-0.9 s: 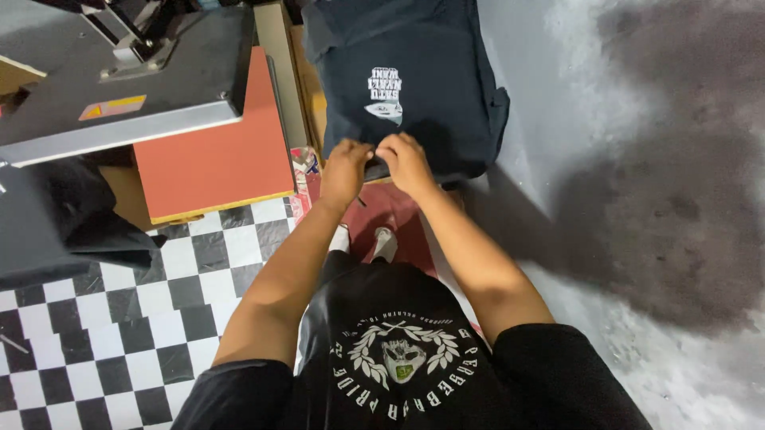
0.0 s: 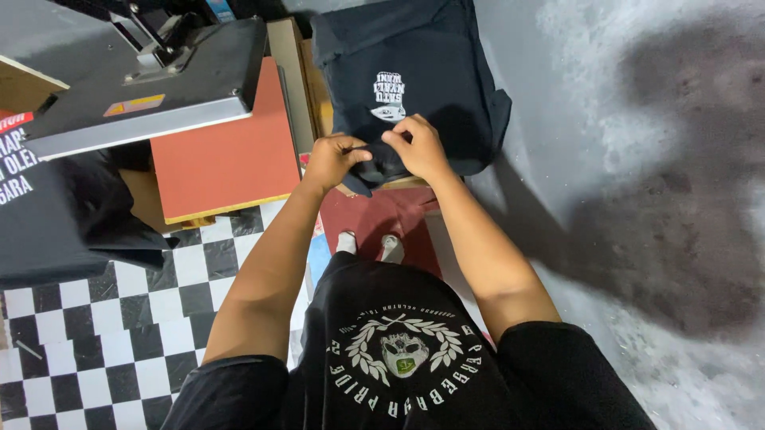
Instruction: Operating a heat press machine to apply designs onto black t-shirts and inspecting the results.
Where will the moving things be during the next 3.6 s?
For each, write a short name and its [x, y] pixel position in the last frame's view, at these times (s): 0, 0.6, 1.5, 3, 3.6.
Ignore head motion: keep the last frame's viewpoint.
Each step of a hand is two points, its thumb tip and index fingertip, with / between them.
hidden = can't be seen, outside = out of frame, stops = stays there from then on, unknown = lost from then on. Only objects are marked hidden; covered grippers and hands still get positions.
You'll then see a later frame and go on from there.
black t-shirt with small white print: [400, 102] [408, 97] [417, 103] [288, 144] [170, 232]
left hand: [369, 154]/[363, 142] [390, 147]/[368, 137] [385, 136]/[396, 77] [251, 156]/[252, 132] [125, 206]/[148, 192]
right hand: [386, 135]/[396, 134] [434, 136]/[427, 117] [420, 96]/[423, 76] [310, 106]/[298, 85] [178, 197]/[184, 171]

